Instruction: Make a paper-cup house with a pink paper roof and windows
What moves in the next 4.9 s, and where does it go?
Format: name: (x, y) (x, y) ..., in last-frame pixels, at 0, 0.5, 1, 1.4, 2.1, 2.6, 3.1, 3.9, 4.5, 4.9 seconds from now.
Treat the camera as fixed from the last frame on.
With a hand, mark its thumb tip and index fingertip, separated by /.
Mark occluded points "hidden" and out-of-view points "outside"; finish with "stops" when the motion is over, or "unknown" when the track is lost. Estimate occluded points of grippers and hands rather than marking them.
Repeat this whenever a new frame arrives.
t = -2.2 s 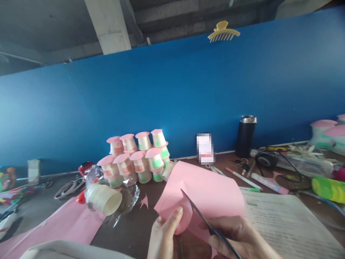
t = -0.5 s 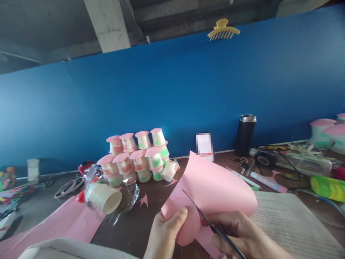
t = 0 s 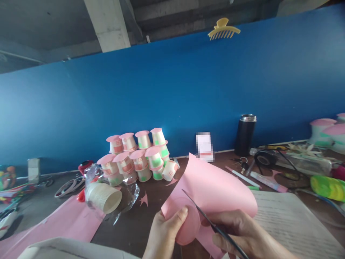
pink paper sheet: (213, 191) (215, 190) (216, 191) (214, 192) (214, 191) (216, 190) (219, 189) (226, 191) (230, 191) (232, 191)
pink paper circle: (185, 224) (186, 224) (187, 225) (187, 226) (187, 227) (188, 227) (188, 228) (186, 227) (182, 216) (181, 215)
left hand: (187, 204)/(186, 209) (187, 204)/(187, 205) (188, 206)/(189, 208) (189, 206)/(189, 209) (189, 208)/(188, 210) (190, 209)/(190, 212) (190, 209)/(190, 216) (189, 209)/(189, 206) (186, 205)/(188, 211) (185, 204)/(187, 212)
right hand: (206, 237)/(210, 253) (209, 239)/(206, 246) (211, 239)/(206, 242) (211, 238)/(207, 243) (216, 242)/(207, 241) (216, 241)/(210, 243) (219, 241)/(218, 250) (218, 240)/(217, 249) (216, 236)/(207, 235) (211, 236)/(205, 233)

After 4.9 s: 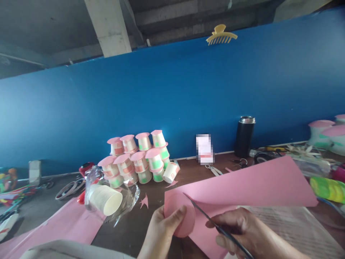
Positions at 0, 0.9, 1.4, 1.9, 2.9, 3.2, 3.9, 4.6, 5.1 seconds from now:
pink paper sheet: (231, 192) (226, 193) (223, 196) (221, 198) (220, 202) (219, 202) (214, 202) stops
pink paper circle: (181, 217) (180, 216) (179, 214) (178, 212) (183, 217) (182, 216) (181, 213) (177, 207) (181, 211)
left hand: (185, 205)/(187, 213) (184, 205)/(185, 211) (183, 205)/(185, 211) (182, 204)/(184, 208) (188, 208)/(192, 211) (188, 207)/(191, 215) (187, 205)/(191, 208) (183, 202)/(186, 205) (186, 207)/(188, 217)
right hand: (211, 237)/(205, 235) (211, 236)/(207, 237) (212, 234)/(212, 241) (211, 235)/(208, 237) (208, 235)/(204, 234) (208, 233)/(207, 237) (209, 230)/(208, 238) (209, 231)/(211, 239) (210, 231)/(211, 237)

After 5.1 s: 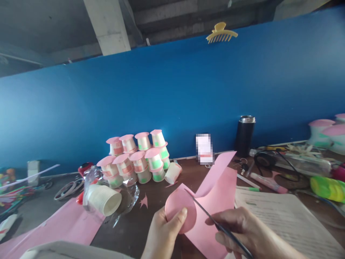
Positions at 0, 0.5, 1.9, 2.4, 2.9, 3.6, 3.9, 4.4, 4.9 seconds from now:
left hand: (186, 207)/(188, 217) (185, 206)/(189, 212) (185, 206)/(187, 213) (185, 206)/(188, 212) (183, 204)/(186, 212) (184, 205)/(187, 209) (188, 208)/(189, 214) stops
right hand: (211, 231)/(211, 238) (210, 228)/(208, 234) (209, 234)/(208, 238) (209, 232)/(207, 235) (210, 230)/(208, 235) (209, 231)/(209, 236) (210, 230)/(210, 235) (211, 233)/(210, 237) (212, 231)/(218, 243)

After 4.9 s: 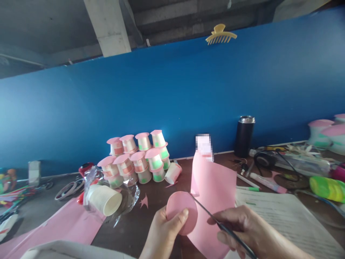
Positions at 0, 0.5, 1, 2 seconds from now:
right hand: (211, 230)/(218, 243) (211, 228)/(213, 241) (213, 229)/(221, 245) (213, 226)/(209, 231)

